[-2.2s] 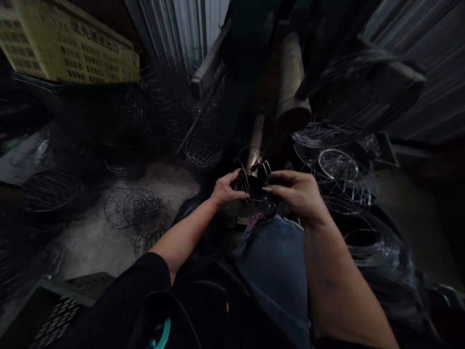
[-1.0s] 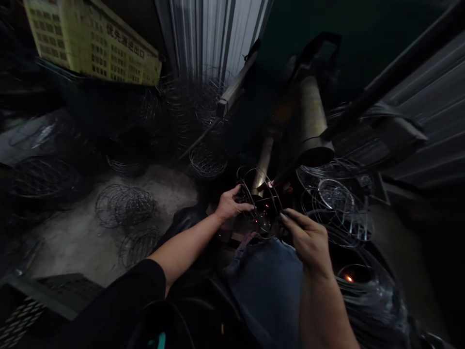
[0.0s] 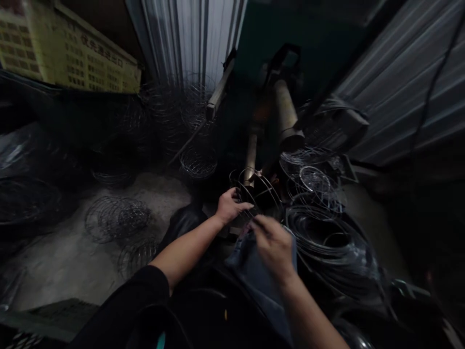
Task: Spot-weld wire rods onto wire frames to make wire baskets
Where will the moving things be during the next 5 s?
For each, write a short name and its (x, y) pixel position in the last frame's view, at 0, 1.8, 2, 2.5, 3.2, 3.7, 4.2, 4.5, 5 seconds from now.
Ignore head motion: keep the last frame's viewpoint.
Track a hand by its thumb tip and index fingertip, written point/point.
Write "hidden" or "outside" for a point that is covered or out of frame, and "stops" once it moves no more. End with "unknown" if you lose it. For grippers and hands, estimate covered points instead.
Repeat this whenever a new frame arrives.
round wire basket: (254, 197) (120, 222) (120, 222) (120, 222) hidden hidden hidden hidden hidden
round wire basket: (139, 262) (139, 262) (140, 265) (130, 269) (221, 230) (236, 236) stops
thin curved wire rod: hidden hidden hidden hidden hidden hidden (330, 275) (312, 299) (299, 278)
left hand: (252, 206)/(244, 194) (152, 279)/(139, 272) (167, 285)/(157, 270) (140, 252)/(144, 250) (215, 224)/(223, 221) (232, 214)/(228, 201) (312, 297)/(315, 280) (319, 272)/(316, 267) (303, 266)/(297, 249)

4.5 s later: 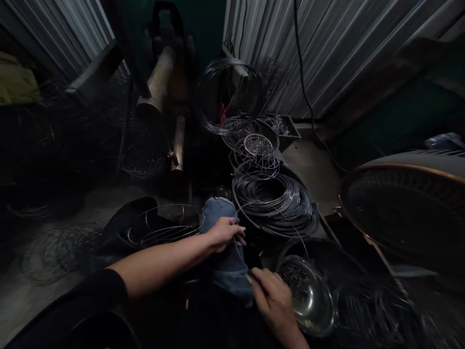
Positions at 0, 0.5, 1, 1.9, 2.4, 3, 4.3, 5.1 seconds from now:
round wire basket: (166, 226) (166, 226) (166, 226) (162, 222) (167, 195) (173, 194) (170, 200) (171, 194)
thin curved wire rod: (242, 256) (234, 242) (241, 231) (146, 202) (163, 180) (169, 178) (196, 206) (170, 190)
left hand: (246, 230)/(247, 226) (233, 231)/(234, 217) (235, 251)/(245, 243) (148, 237)/(148, 210) (146, 201)/(152, 179) (155, 199)/(163, 190) (151, 202)/(153, 199) (152, 201)/(155, 200)
right hand: (253, 278)/(246, 273) (284, 227)/(283, 220) (294, 232)/(295, 227) (149, 194)/(148, 195) (179, 183)/(182, 185) (176, 194)/(173, 194) (201, 211)/(204, 208) (180, 182)/(188, 183)

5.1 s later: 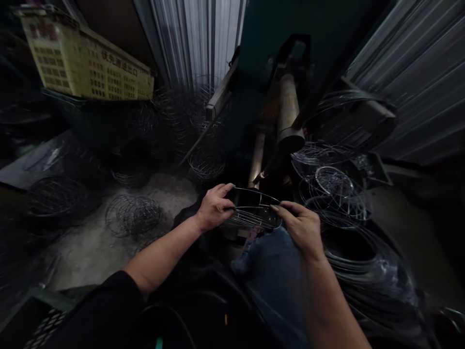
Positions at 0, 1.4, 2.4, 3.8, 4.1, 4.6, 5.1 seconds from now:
round wire basket: (252, 209) (257, 188) (256, 188) (257, 190) (256, 190) (259, 194) (254, 191)
thin curved wire rod: (254, 207) (258, 188) (262, 196) hidden hidden hidden hidden
left hand: (232, 209)/(234, 209) (237, 189)/(239, 190) (251, 214)/(257, 200) (255, 209)/(253, 191) (257, 210)/(253, 190) (256, 215)/(252, 193) (256, 206)/(247, 183)
right hand: (273, 205)/(276, 205) (276, 181)/(281, 184) (287, 199)/(288, 197) (270, 199)/(272, 200) (270, 197)/(270, 199) (276, 213)/(274, 213) (268, 187)/(265, 190)

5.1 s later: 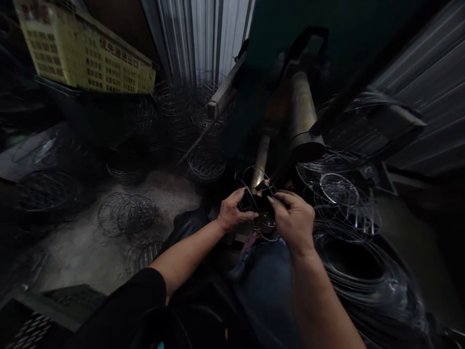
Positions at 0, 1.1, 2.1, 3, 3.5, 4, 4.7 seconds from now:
left hand: (257, 215)/(249, 189) (254, 202)/(249, 190) (247, 196)/(246, 197) (249, 200)/(249, 206) (248, 192)/(252, 203) (250, 220)/(254, 199) (256, 210)/(250, 188)
right hand: (272, 196)/(269, 199) (272, 196)/(267, 197) (274, 201)/(269, 202) (275, 222)/(272, 222) (273, 199)/(270, 202) (274, 240)/(273, 237) (274, 203)/(270, 204)

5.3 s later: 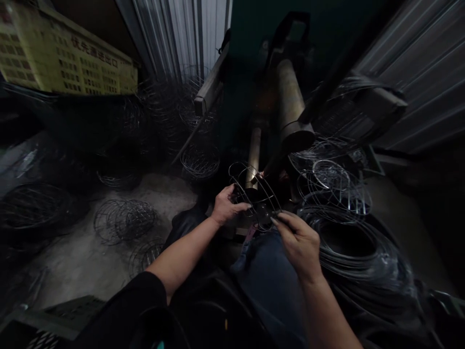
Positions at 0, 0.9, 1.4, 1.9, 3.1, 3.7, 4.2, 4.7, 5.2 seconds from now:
round wire basket: (254, 196) (251, 192) (252, 189) (256, 196) (247, 189) (250, 191) (252, 191) (252, 193) (253, 195)
left hand: (251, 206)/(242, 186) (251, 202)/(240, 184) (252, 197)/(244, 183) (251, 201)/(246, 192) (244, 194)/(239, 190) stops
right hand: (276, 221)/(273, 218) (272, 196)/(268, 197) (271, 191)/(267, 194) (283, 221)/(282, 216) (266, 189)/(272, 184) (271, 194)/(279, 186) (266, 192)/(272, 185) (272, 186)/(278, 180) (251, 169)/(260, 166)

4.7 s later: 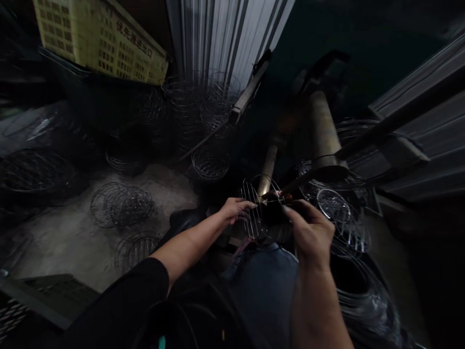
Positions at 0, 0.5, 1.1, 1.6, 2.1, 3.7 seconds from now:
round wire basket: (262, 207) (263, 208) (267, 210) (265, 215) (268, 223) (246, 225)
left hand: (256, 205)/(252, 206) (253, 203)/(250, 204) (255, 203)/(253, 206) (257, 209)/(252, 210) (263, 222)/(250, 214) (264, 290)/(268, 244)
right hand: (287, 204)/(292, 199) (268, 184)/(276, 183) (267, 179)/(276, 178) (273, 259)/(277, 246) (241, 272)/(250, 245) (250, 247)/(260, 237)

